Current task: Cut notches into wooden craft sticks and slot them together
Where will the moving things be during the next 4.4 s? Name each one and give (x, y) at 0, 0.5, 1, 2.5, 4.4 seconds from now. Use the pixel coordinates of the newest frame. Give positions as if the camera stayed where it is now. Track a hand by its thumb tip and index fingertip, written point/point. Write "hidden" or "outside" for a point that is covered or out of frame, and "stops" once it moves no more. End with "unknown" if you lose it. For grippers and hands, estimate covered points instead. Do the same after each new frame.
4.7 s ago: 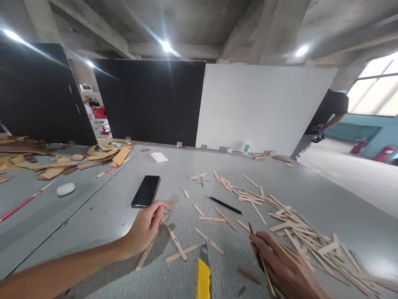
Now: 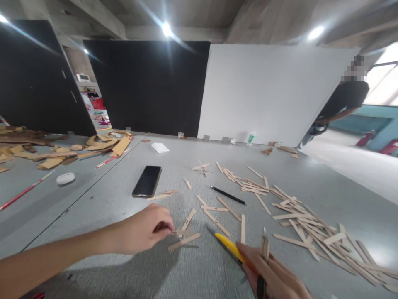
notched wooden craft stick: (177, 233) (198, 272) (195, 270) (195, 260) (191, 246)
plain wooden craft stick: (184, 242) (184, 242) (186, 239) (188, 250) (206, 278)
black pen: (228, 195) (228, 195) (228, 195) (205, 247) (223, 245)
left hand: (171, 231)/(169, 242) (188, 274)/(189, 276) (180, 237)/(185, 242) (181, 257)/(177, 261) (184, 251)/(193, 248)

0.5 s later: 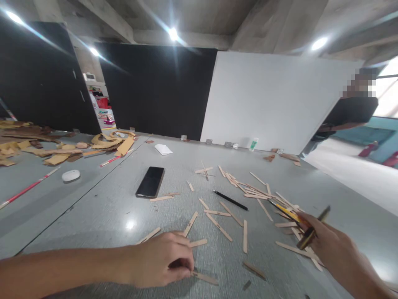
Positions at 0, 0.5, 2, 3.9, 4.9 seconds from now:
notched wooden craft stick: (200, 276) (198, 274) (197, 263) (192, 248) (201, 265)
plain wooden craft stick: (193, 244) (190, 242) (192, 252) (209, 282) (207, 275)
black pen: (231, 200) (231, 200) (207, 250) (223, 247) (213, 256)
left hand: (190, 278)/(191, 279) (183, 240)/(187, 245) (184, 260)/(180, 264) (187, 254)/(196, 251) (193, 270)/(201, 269)

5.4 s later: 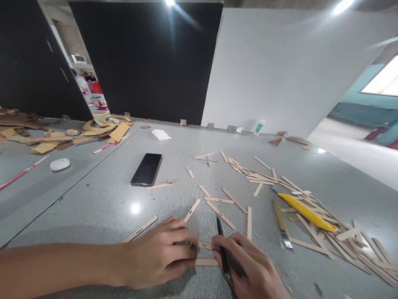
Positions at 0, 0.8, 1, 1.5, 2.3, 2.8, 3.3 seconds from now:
black pen: (224, 253) (201, 251) stops
crossed craft stick assembly: (206, 156) (206, 156) (206, 156) (207, 157) (184, 220) (178, 230) (178, 236)
left hand: (195, 262)/(200, 265) (173, 199)/(181, 199) (173, 198)/(181, 200) (164, 180)/(161, 171) (181, 202)/(182, 205) (185, 218)/(185, 212) (189, 224)/(184, 233)
right hand: (224, 251)/(210, 244) (223, 200)/(211, 193) (206, 160)/(208, 154) (204, 158)/(204, 153) (194, 216)/(193, 211) (189, 228)/(188, 221) (184, 228)/(192, 205)

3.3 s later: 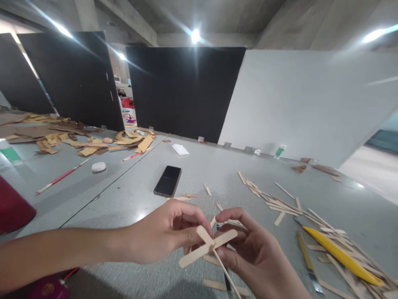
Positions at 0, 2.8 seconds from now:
crossed craft stick assembly: (210, 245) (217, 259)
left hand: (218, 237)/(212, 245) (205, 248)/(212, 263)

